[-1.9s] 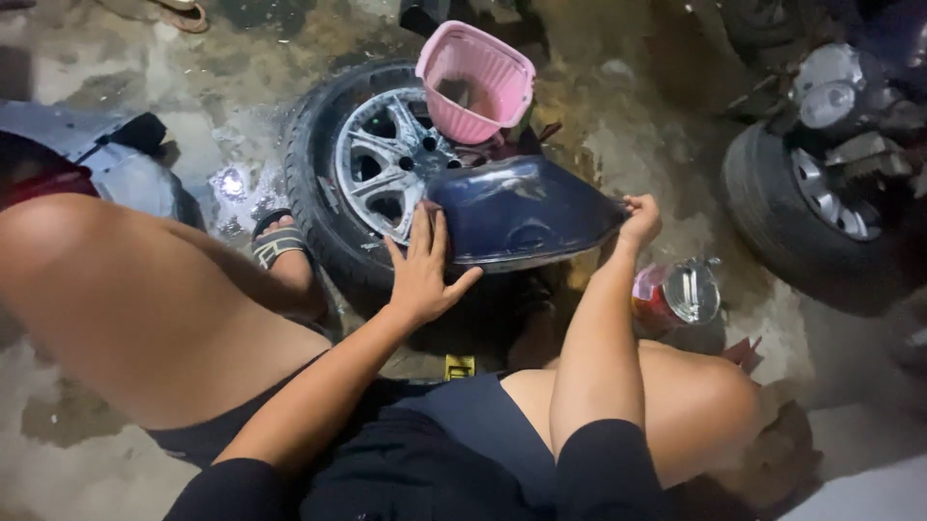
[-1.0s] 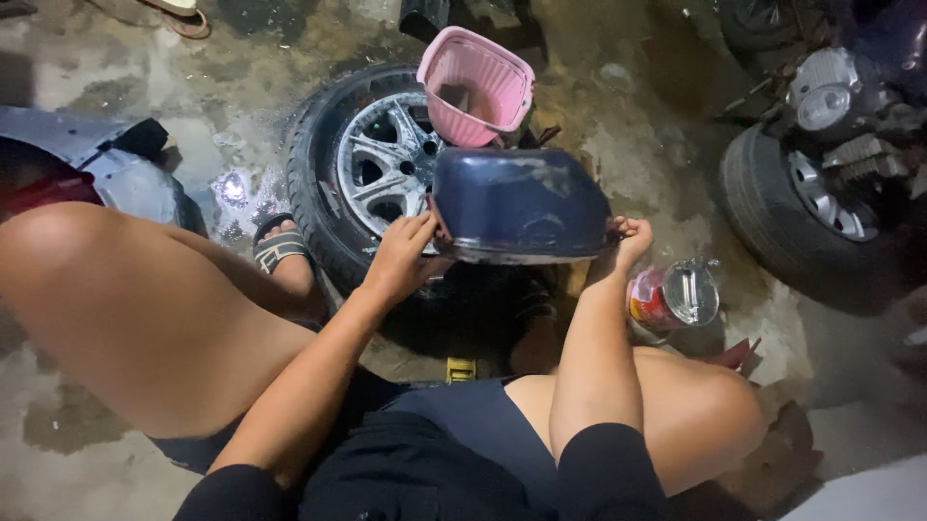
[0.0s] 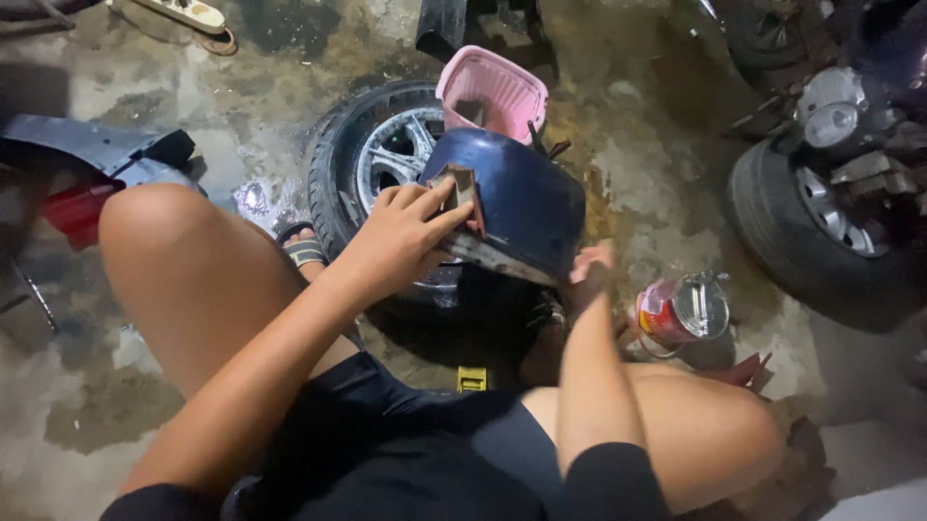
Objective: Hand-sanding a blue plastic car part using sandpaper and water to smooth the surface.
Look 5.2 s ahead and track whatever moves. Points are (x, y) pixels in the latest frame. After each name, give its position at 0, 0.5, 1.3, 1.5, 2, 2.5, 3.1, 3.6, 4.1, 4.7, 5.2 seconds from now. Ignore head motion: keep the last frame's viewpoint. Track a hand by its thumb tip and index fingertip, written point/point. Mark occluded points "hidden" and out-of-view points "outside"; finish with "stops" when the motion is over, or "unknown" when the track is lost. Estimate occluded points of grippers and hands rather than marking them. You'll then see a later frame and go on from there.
dark blue plastic vehicle part: (507, 207) (535, 205) (552, 214) (547, 216) (522, 231) (512, 233) (512, 217) (513, 227) (507, 217) (501, 208) (512, 215)
folded piece of sandpaper: (462, 192) (521, 169) (551, 188) (542, 191) (516, 205) hidden hidden (504, 212) (513, 205) hidden hidden
left hand: (445, 256)/(474, 202) (494, 249)/(533, 203) (535, 225)/(524, 194) (523, 217)/(481, 217) (509, 217)/(465, 219) (478, 187)/(452, 223) (470, 167)/(452, 198) (464, 176)/(445, 198) (454, 155)/(440, 180) (444, 151)/(434, 166) (469, 157)/(460, 183)
right hand: (592, 249)/(583, 245) (541, 199)/(527, 181) (499, 261)/(541, 195) (492, 265)/(534, 198) (484, 310)/(496, 230) (503, 295)/(523, 191) (492, 314)/(495, 205) (468, 329)/(476, 228) (473, 345)/(484, 220) (495, 294)/(494, 200) (517, 252)/(522, 170)

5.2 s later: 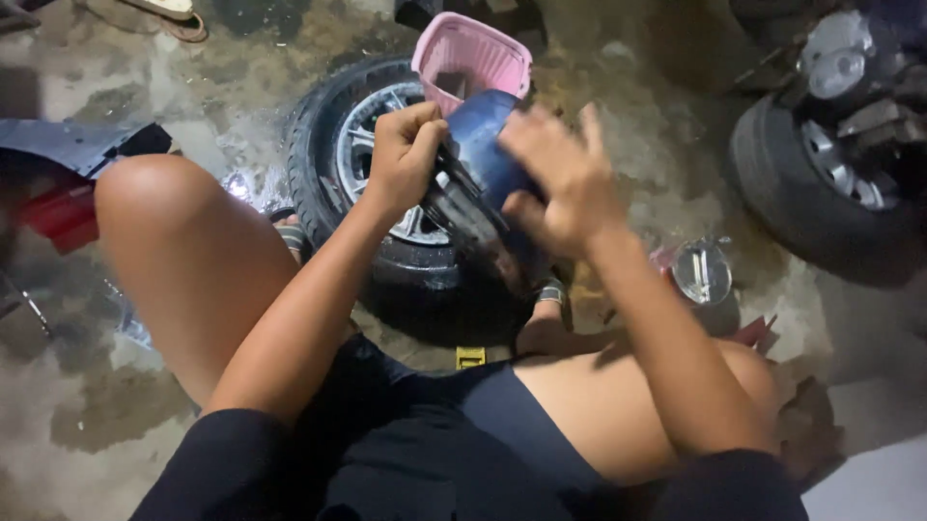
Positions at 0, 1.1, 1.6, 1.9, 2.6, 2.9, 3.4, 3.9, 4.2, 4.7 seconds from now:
dark blue plastic vehicle part: (490, 181) (481, 175) (476, 176) (477, 171) (471, 173) (466, 163) (477, 177) stops
left hand: (442, 124)/(435, 153) (431, 128)/(423, 156) (420, 122)/(411, 153) (417, 121)/(407, 147) (399, 119)/(403, 140) (389, 109)/(397, 133) (398, 114)/(406, 136) (399, 115)/(406, 136) (398, 114)/(404, 136) (439, 107)/(420, 138)
right hand: (496, 216)/(496, 133) (455, 255)/(466, 160) (465, 230)/(484, 137) (453, 275)/(463, 167) (485, 218)/(504, 134) (486, 212)/(511, 137) (523, 174)/(537, 113) (517, 195)/(538, 126) (515, 195)/(537, 127) (513, 186)/(538, 124)

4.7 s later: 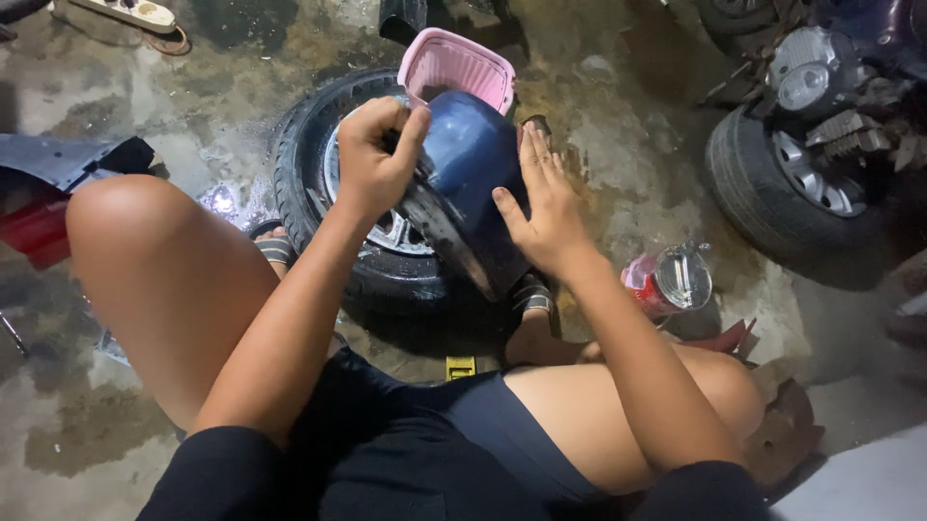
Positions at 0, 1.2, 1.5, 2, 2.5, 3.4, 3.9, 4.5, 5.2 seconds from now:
dark blue plastic vehicle part: (463, 185) (459, 184) (466, 191) (469, 189) (467, 186) (448, 173) (448, 174) (456, 162) (469, 177)
folded piece of sandpaper: (535, 127) (459, 147) (482, 130) (466, 148) (451, 165) (499, 145) (514, 145) (504, 166) (492, 129)
left hand: (423, 115)/(405, 146) (407, 115)/(387, 153) (427, 126)/(405, 165) (422, 123)/(402, 166) (425, 125)/(402, 162) (378, 116)/(375, 150) (391, 123)/(383, 151) (386, 118)/(375, 141) (439, 119)/(424, 147)
right hand: (499, 191)/(522, 130) (437, 267)/(440, 166) (450, 230)/(466, 140) (443, 245)/(451, 161) (424, 275)/(431, 185) (455, 195)/(494, 141) (461, 193)/(511, 145) (432, 220)/(495, 169) (444, 212)/(476, 139)

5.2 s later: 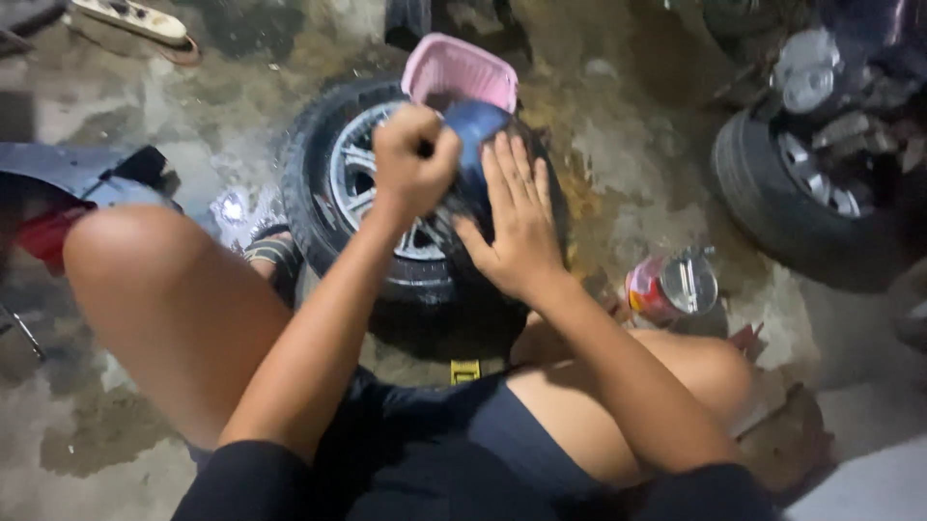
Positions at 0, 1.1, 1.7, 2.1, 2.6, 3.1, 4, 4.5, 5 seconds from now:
dark blue plastic vehicle part: (478, 185) (507, 205) (511, 227) (510, 229) (505, 224) (494, 222) (485, 207) stops
folded piece of sandpaper: (501, 137) (480, 154) hidden hidden hidden hidden hidden hidden hidden
left hand: (448, 129)/(434, 156) (474, 156)/(447, 179) (479, 160)/(455, 182) (478, 155)/(452, 183) (482, 155)/(460, 153) (444, 154)/(442, 144) (459, 214)/(445, 192) (463, 213)/(450, 212) (479, 224)/(455, 191)
right hand: (453, 220)/(485, 147) (445, 245)/(459, 187) (481, 185)/(512, 138) (467, 225)/(460, 195) (481, 229)/(472, 188) (488, 173)/(528, 124) (496, 209)/(538, 169) (464, 276)/(485, 210) (456, 301)/(472, 204)

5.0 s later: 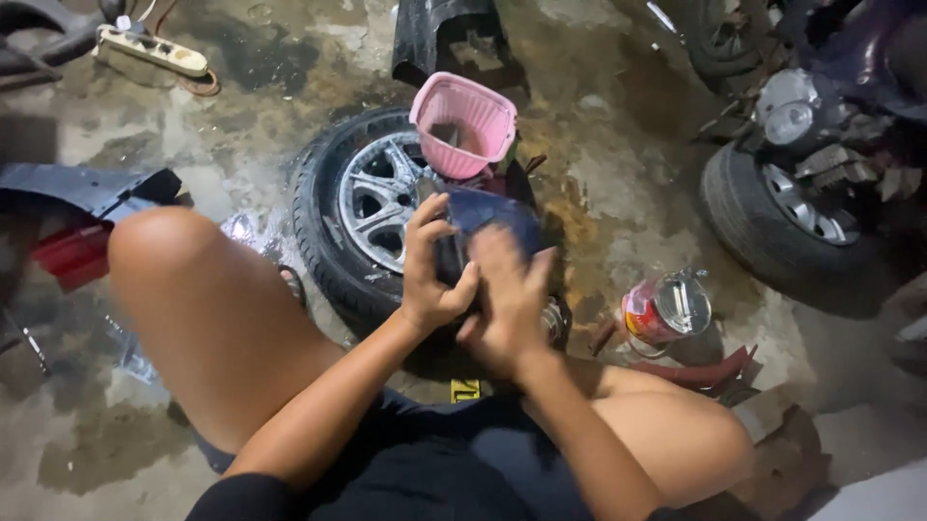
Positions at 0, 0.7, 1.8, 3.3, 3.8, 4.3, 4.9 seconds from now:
dark blue plastic vehicle part: (485, 253) (483, 265) (469, 267) (446, 282) (439, 288) stops
folded piece of sandpaper: hidden hidden (494, 236) (466, 249) (463, 254) (467, 254) (464, 243)
left hand: (477, 263)/(455, 232) (488, 276)/(458, 241) (453, 244)/(452, 231) (426, 234)/(426, 188) (424, 234)/(431, 201) (416, 230)/(435, 212) (420, 225)/(440, 213)
right hand: (456, 335)/(471, 243) (480, 270)/(482, 226) (505, 274)/(486, 256) (425, 332)/(426, 286) (453, 335)/(440, 274) (441, 344)/(430, 282) (446, 321)/(435, 276)

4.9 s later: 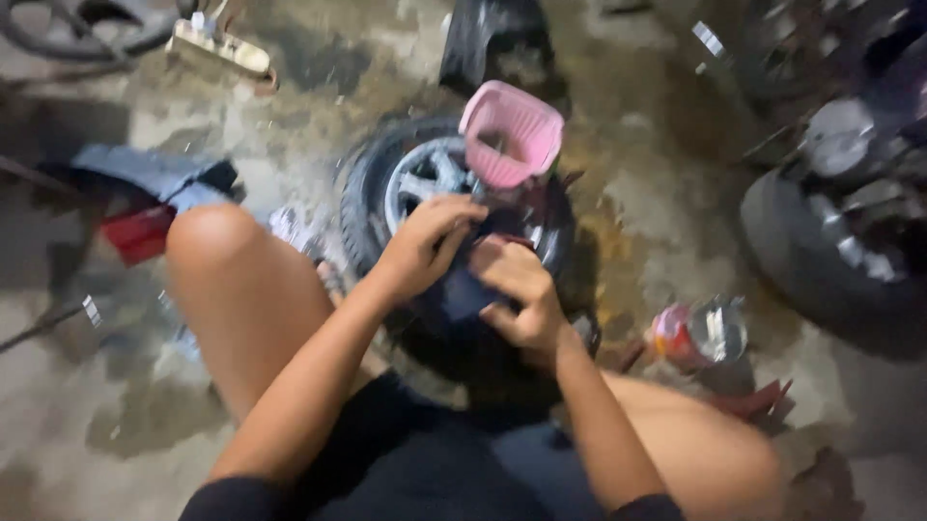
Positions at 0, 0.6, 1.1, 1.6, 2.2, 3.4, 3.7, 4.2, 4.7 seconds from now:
folded piece of sandpaper: (503, 242) (525, 226) (501, 247) (496, 254) (509, 231) (504, 251) (498, 252) (503, 252) (504, 246)
right hand: (476, 316)/(470, 271) (519, 269)/(516, 233) (488, 314)/(488, 260) (454, 339)/(458, 285) (498, 289)/(494, 243) (468, 349)/(463, 269) (451, 350)/(452, 276) (455, 345)/(458, 273) (457, 341)/(456, 274)

